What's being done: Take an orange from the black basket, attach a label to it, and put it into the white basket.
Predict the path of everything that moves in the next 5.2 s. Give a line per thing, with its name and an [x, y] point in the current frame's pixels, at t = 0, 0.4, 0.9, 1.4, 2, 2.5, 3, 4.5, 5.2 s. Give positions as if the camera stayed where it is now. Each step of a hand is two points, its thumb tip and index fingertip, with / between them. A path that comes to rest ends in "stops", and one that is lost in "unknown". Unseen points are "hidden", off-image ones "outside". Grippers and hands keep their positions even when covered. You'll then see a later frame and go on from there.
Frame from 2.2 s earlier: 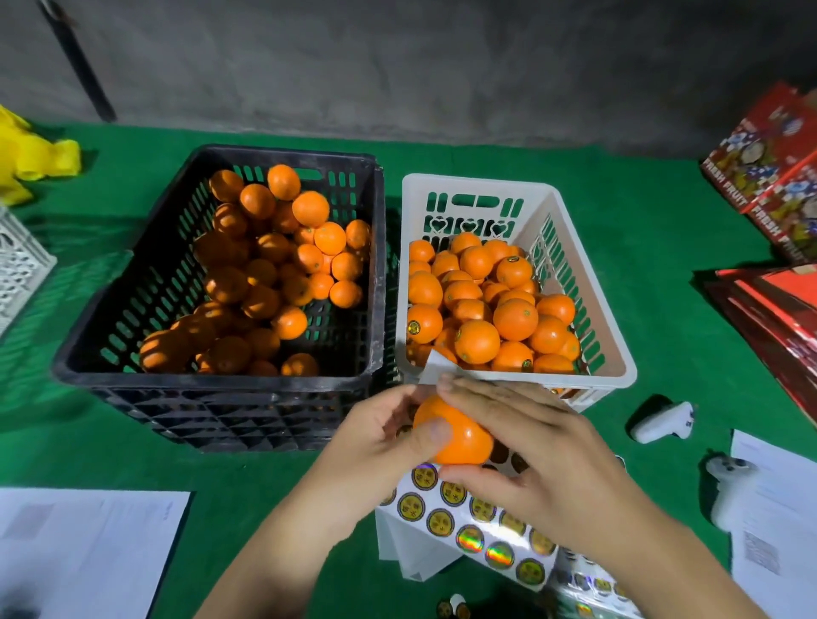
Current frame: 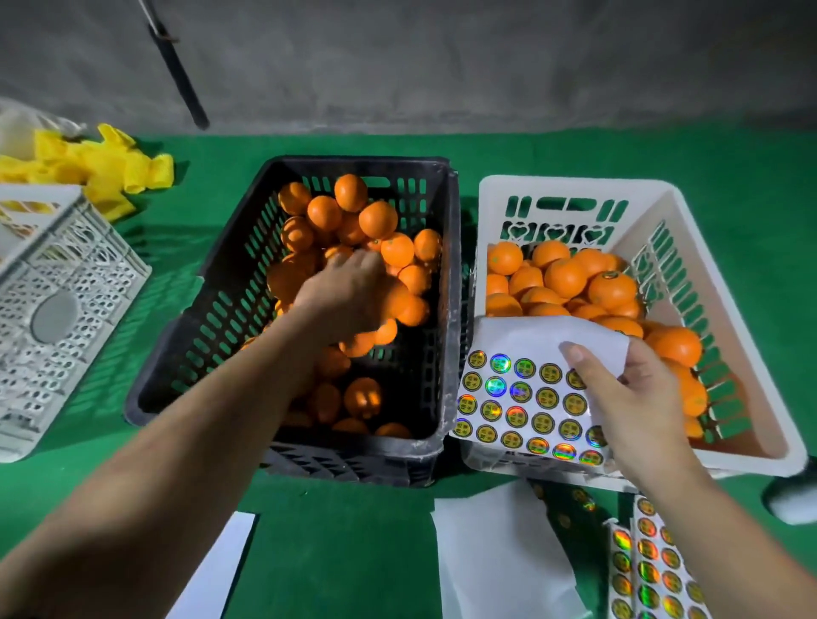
sheet of round holographic stickers: [536, 389] [558, 384] [573, 486] outside outside outside [484, 497] [500, 368] [544, 425]
orange: [386, 297] [446, 381] [505, 484] [530, 561] [537, 544] [533, 551] [587, 381] hidden hidden
orange: hidden hidden hidden hidden hidden hidden hidden [368, 290] [460, 467]
left hand: [383, 324]/[376, 269] [474, 447]/[443, 333] [552, 564]/[507, 427] outside/[530, 473] outside/[537, 474] outside/[546, 500] [473, 496]/[485, 448] [406, 291]/[368, 271] [516, 523]/[458, 381]
right hand: [576, 348]/[581, 341] [606, 351]/[595, 330] [614, 449]/[643, 373] [586, 505]/[573, 490] [610, 548]/[592, 524] outside/[530, 470] [576, 428]/[600, 335] [542, 361]/[534, 340] [581, 423]/[679, 359]

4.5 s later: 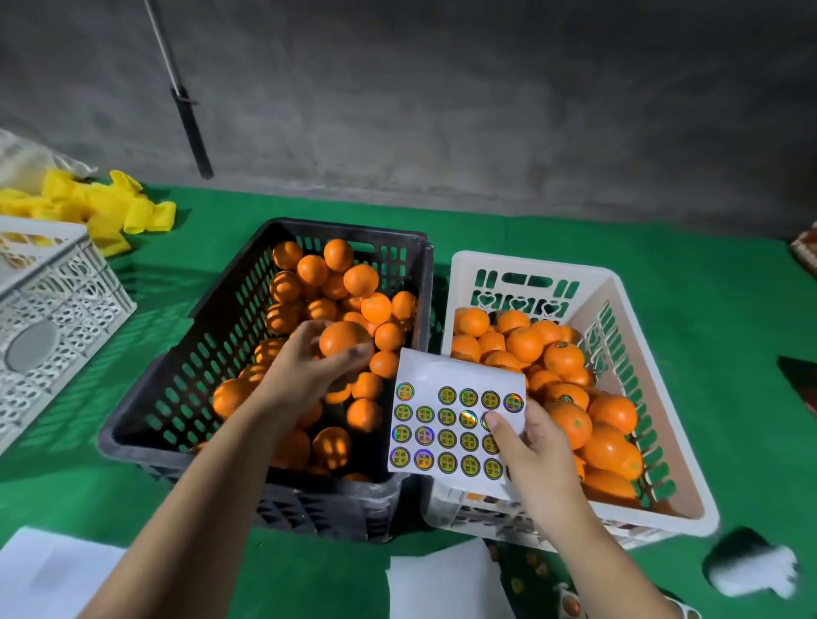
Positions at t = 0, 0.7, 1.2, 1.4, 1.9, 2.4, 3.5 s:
sheet of round holographic stickers: [457, 421] [484, 471] [486, 539] [484, 545] [484, 575] [512, 615] [460, 531]
orange: [345, 342] [407, 502] [432, 575] [433, 594] [423, 592] [463, 588] [537, 369]
left hand: [377, 346]/[347, 326] [449, 553]/[413, 427] outside/[463, 475] outside/[480, 491] outside/[468, 475] [439, 561]/[478, 479] [425, 517]/[439, 486]
right hand: [494, 418]/[488, 397] [519, 473]/[598, 420] [483, 517]/[480, 474] [508, 506]/[484, 504] [462, 580]/[442, 562] outside/[442, 506] [530, 396]/[536, 341]

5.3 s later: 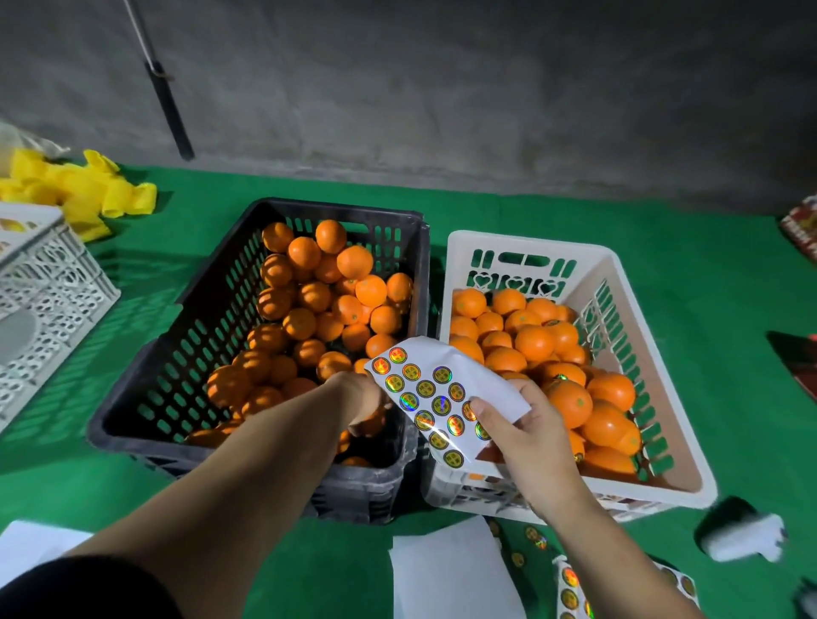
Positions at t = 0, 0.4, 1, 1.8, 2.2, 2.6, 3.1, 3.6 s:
sheet of round holographic stickers: [443, 396] [449, 397] [493, 421] [613, 443] hidden outside outside outside
orange: hidden [352, 308] [365, 385] [443, 589] [466, 584] [494, 539] [491, 516] [465, 503]
right hand: [476, 403]/[486, 391] [486, 397]/[494, 380] [568, 349]/[668, 245] [669, 327]/[699, 373] [569, 419]/[538, 386] [561, 417]/[526, 389] [623, 599]/[491, 465] [455, 598]/[476, 410]

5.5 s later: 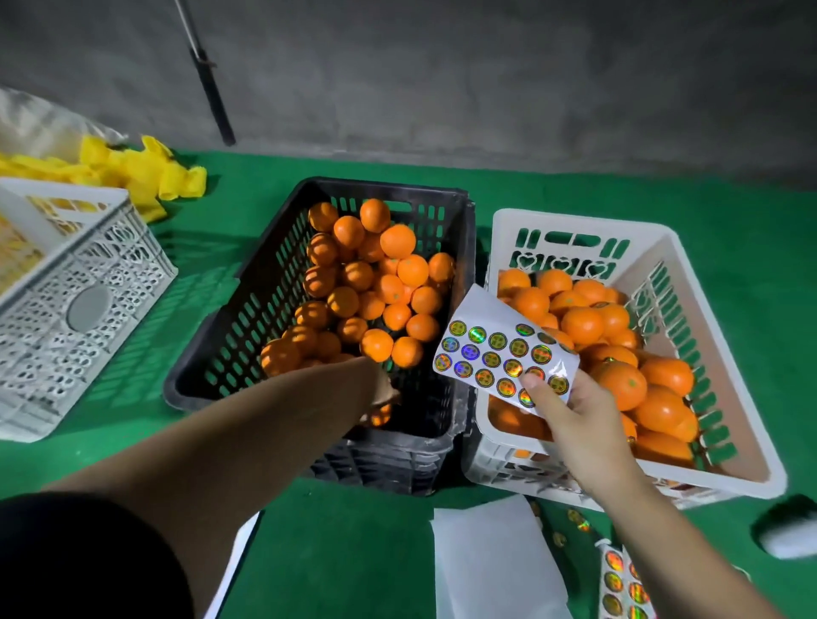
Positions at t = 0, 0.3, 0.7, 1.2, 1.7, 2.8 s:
sheet of round holographic stickers: hidden [499, 350] [514, 346] [557, 377] [592, 504] outside
orange: hidden [396, 382] [393, 324] [432, 381] [465, 428] [507, 477]

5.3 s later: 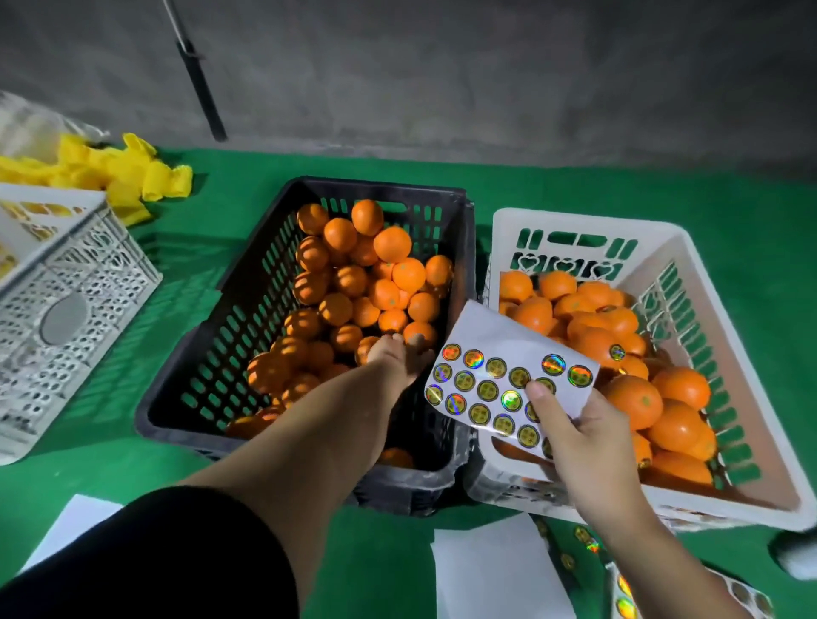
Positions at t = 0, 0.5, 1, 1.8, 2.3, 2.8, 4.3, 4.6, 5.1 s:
sheet of round holographic stickers: hidden [512, 381] [536, 434] [597, 575] [553, 580] [555, 549] [540, 357] stops
orange: hidden [398, 302] [444, 455] [476, 506] [496, 539] [501, 497] hidden hidden hidden

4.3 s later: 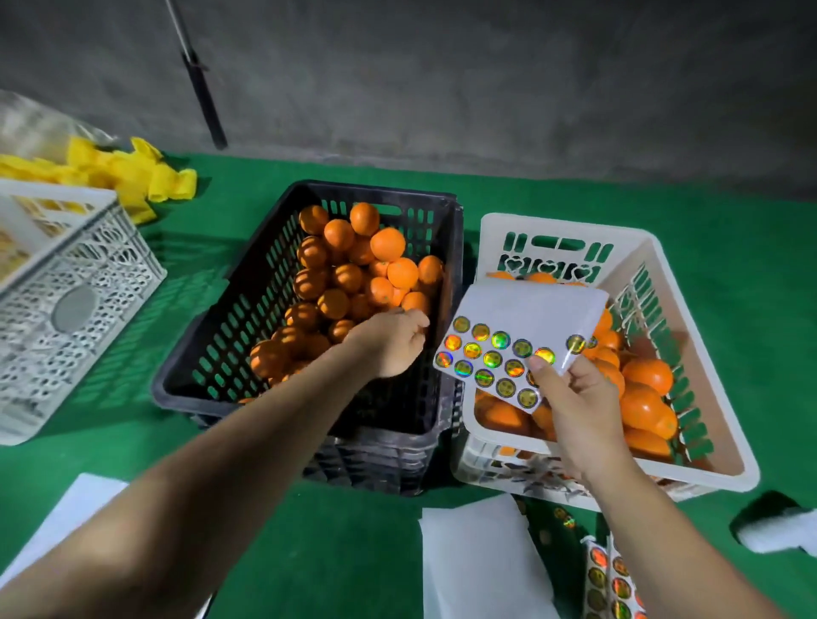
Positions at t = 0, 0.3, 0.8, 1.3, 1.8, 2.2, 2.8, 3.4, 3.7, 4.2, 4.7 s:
sheet of round holographic stickers: [517, 341] [514, 341] [514, 342] [515, 353] [504, 400] [504, 394] [507, 402] [514, 379] [523, 394] [513, 377] [492, 367]
orange: hidden [412, 329] [415, 328] [449, 350] [436, 386] [436, 395] [441, 406] [450, 425] [440, 418] [437, 419] [425, 412]
left hand: [421, 333]/[423, 319] [396, 355]/[410, 317] [408, 336]/[403, 311] [455, 342]/[464, 338] [448, 406]/[451, 375] [448, 420]/[453, 379] [454, 435]/[447, 379] [465, 478]/[453, 381] [456, 463]/[439, 375] [453, 468]/[436, 376] [437, 454]/[424, 369]
right hand: [534, 362]/[530, 351] [539, 363]/[539, 352] [536, 363]/[535, 348] [540, 371]/[542, 340] [543, 432]/[559, 395] [572, 429]/[564, 390] [586, 420]/[577, 393] [577, 415]/[562, 381] [618, 425]/[583, 382] [601, 439]/[581, 392] [586, 446]/[572, 410]

